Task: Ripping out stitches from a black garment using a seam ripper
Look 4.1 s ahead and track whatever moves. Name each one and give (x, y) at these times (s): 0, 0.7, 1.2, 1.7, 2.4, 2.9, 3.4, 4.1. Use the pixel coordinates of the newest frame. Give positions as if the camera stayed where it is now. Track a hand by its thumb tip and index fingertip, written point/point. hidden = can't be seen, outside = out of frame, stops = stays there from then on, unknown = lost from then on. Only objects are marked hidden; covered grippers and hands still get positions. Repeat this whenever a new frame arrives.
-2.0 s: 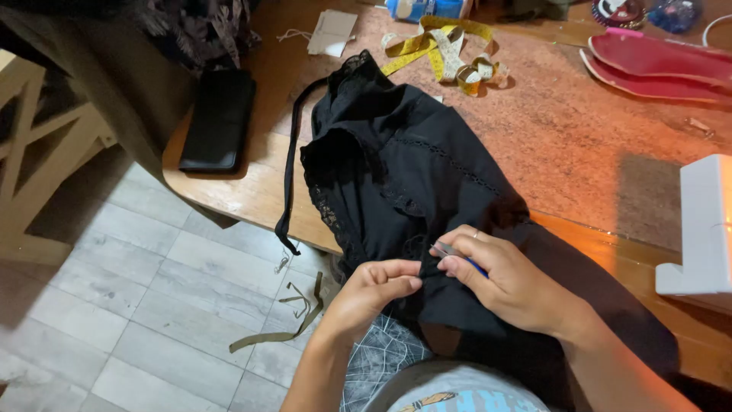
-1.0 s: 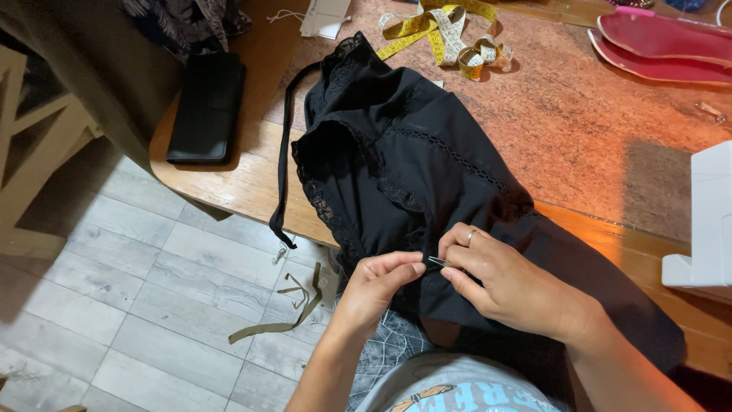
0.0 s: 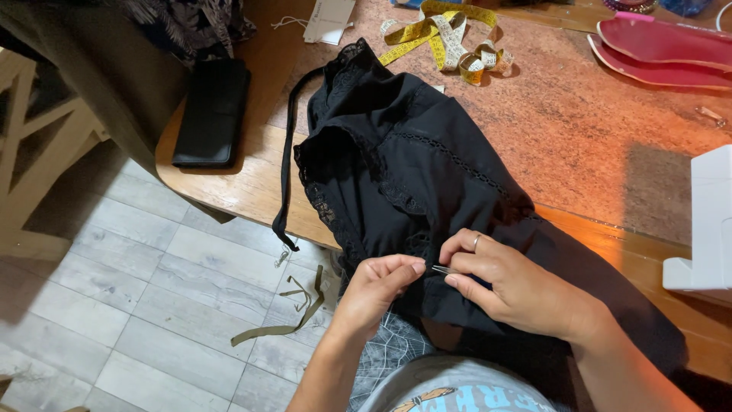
left hand: (421, 267)/(428, 265) (421, 266)/(428, 266) (420, 266)/(426, 271) (425, 275)/(425, 282) stops

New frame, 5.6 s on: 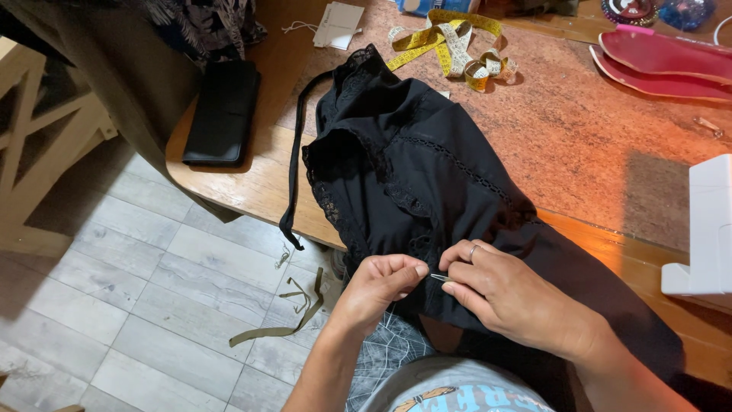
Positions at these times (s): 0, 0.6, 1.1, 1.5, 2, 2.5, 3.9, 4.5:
blue-handled seam ripper: (446, 279) (453, 256) (443, 290) (442, 296) (440, 295) (436, 290) (437, 297) (430, 291)
left hand: (425, 267)/(426, 276) (420, 292)/(424, 284) (421, 303)/(427, 298) (419, 304)/(425, 296) (418, 303)/(425, 297) stops
right hand: (442, 290)/(440, 286) (451, 266)/(449, 261) (437, 298)/(450, 311) (440, 305)/(451, 316) (439, 305)/(449, 314) (435, 299)/(451, 308) (435, 308)/(442, 313) (429, 300)/(440, 303)

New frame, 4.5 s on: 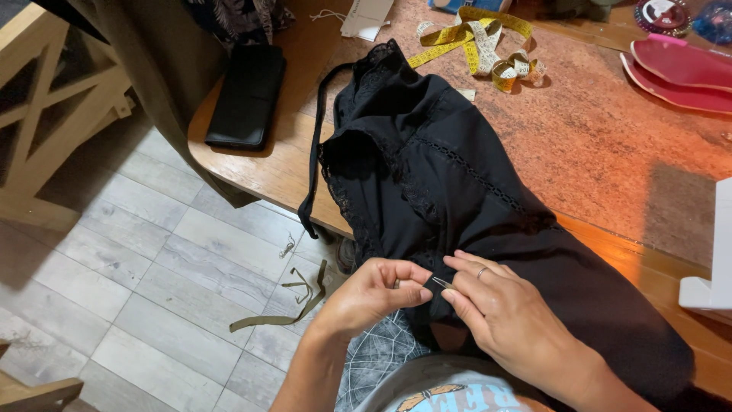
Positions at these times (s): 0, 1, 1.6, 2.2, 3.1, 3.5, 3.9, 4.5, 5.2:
blue-handled seam ripper: (448, 286) (454, 306) (450, 307) (456, 285) (465, 232) (457, 226) (445, 226) stops
left hand: (432, 294)/(440, 291) (424, 303)/(436, 299) (425, 305)/(432, 304) (427, 310)/(437, 303) (438, 256)/(432, 265) (425, 226)/(411, 244) (419, 227)/(419, 245) (415, 231)/(424, 236) (414, 233)/(424, 236)
right hand: (448, 295)/(457, 300) (442, 310)/(455, 326) (440, 313)/(435, 309) (451, 293)/(442, 272) (459, 241)/(447, 226) (451, 234)/(444, 235) (443, 234)/(442, 234) (438, 228)/(449, 236) (439, 228)/(450, 236)

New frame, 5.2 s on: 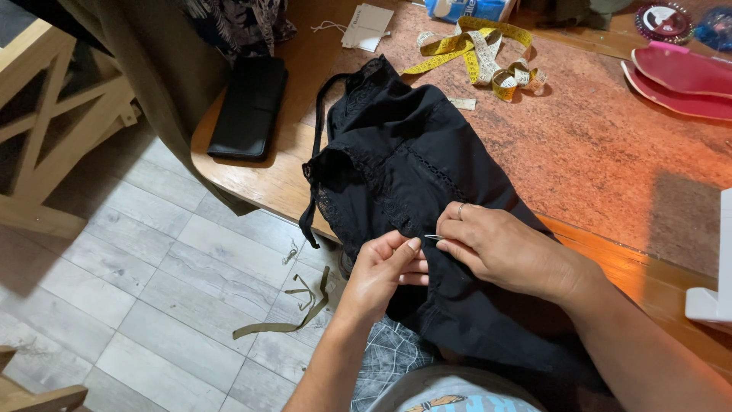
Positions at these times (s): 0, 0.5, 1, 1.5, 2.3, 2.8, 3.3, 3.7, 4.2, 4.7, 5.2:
blue-handled seam ripper: (440, 238) (434, 229) (443, 243) (440, 243) (449, 250) (445, 251) (449, 246) (449, 257) (445, 256) (445, 237) (448, 268)
left hand: (414, 244)/(424, 247) (414, 242)/(424, 247) (415, 242)/(423, 250) (415, 241)/(424, 251) (423, 254)/(427, 255) (422, 254)/(427, 256) (423, 253)/(427, 257) (422, 253)/(427, 256) (423, 252)/(425, 258) (423, 253)/(425, 261) (423, 265)/(426, 270)
right hand: (438, 241)/(449, 249) (437, 234)/(444, 242) (440, 246)/(448, 253) (440, 246)/(443, 252) (448, 255)/(455, 263) (445, 258)/(449, 263) (447, 250)/(444, 256) (448, 263)/(456, 268) (446, 261)/(448, 265) (443, 241)/(449, 254) (444, 273)/(465, 280)

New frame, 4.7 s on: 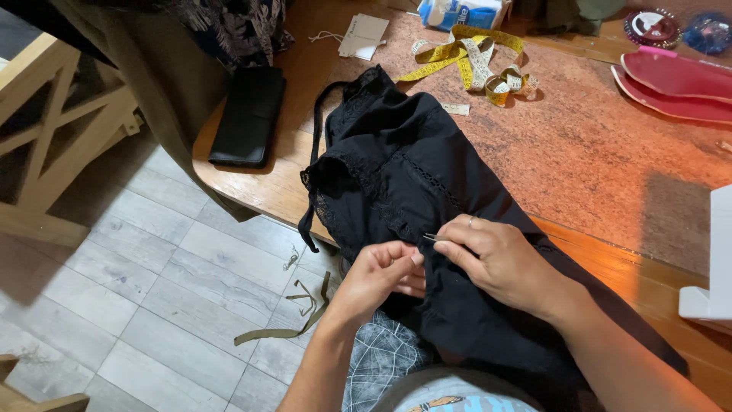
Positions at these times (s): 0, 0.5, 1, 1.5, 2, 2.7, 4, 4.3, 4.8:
blue-handled seam ripper: (439, 239) (443, 269) (442, 270) (437, 267) (447, 277) (444, 285) (446, 284) (446, 290) (443, 293)
left hand: (419, 256)/(422, 263) (420, 268)/(423, 273) (420, 269)/(423, 273) (418, 267)/(420, 273) (423, 279)/(422, 285) (422, 275)/(423, 286) (422, 277)/(425, 285) (427, 288)/(424, 293) (422, 287)/(423, 291)
right hand: (438, 243)/(444, 255) (439, 274)/(460, 281) (439, 274)/(460, 281) (437, 271)/(452, 278) (444, 289)/(438, 277) (441, 293)/(447, 300) (444, 294)/(446, 302) (444, 300)/(458, 309) (440, 302)/(447, 310)

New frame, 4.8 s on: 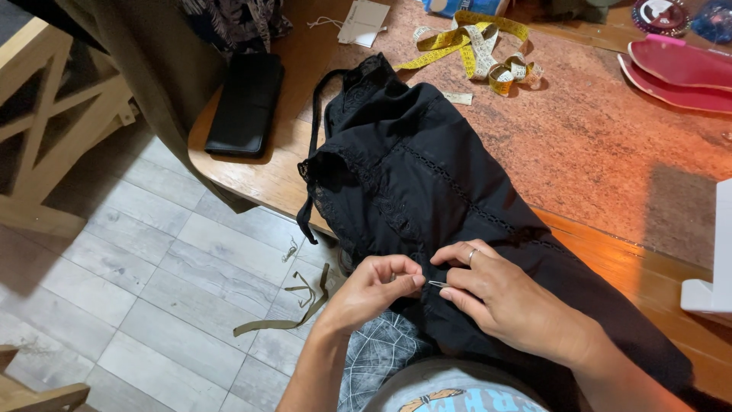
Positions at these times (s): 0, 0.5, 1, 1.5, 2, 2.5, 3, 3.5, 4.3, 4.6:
black lace-trimmed garment: (448, 223) (447, 223) (448, 223) (448, 223) (448, 223) (450, 223) (454, 237) (452, 231) stops
blue-handled seam ripper: (444, 285) (443, 285) (444, 284) (441, 284) (465, 260) (505, 268) (511, 257) (503, 252) stops
left hand: (423, 279)/(424, 283) (423, 278)/(422, 282) (423, 277)/(423, 283) (423, 278)/(422, 282) (419, 274)/(433, 272) (443, 286)/(440, 259) (356, 287)/(357, 270) (445, 307)/(453, 284) (436, 292)/(432, 275) (288, 252)/(285, 244)
right hand: (441, 294)/(447, 302) (439, 293)/(455, 304) (440, 293)/(453, 303) (439, 293)/(449, 301) (464, 259)/(449, 257) (466, 261)/(471, 262) (482, 247)/(487, 244) (477, 242)/(482, 234) (480, 239)/(486, 242) (478, 239)/(482, 233)

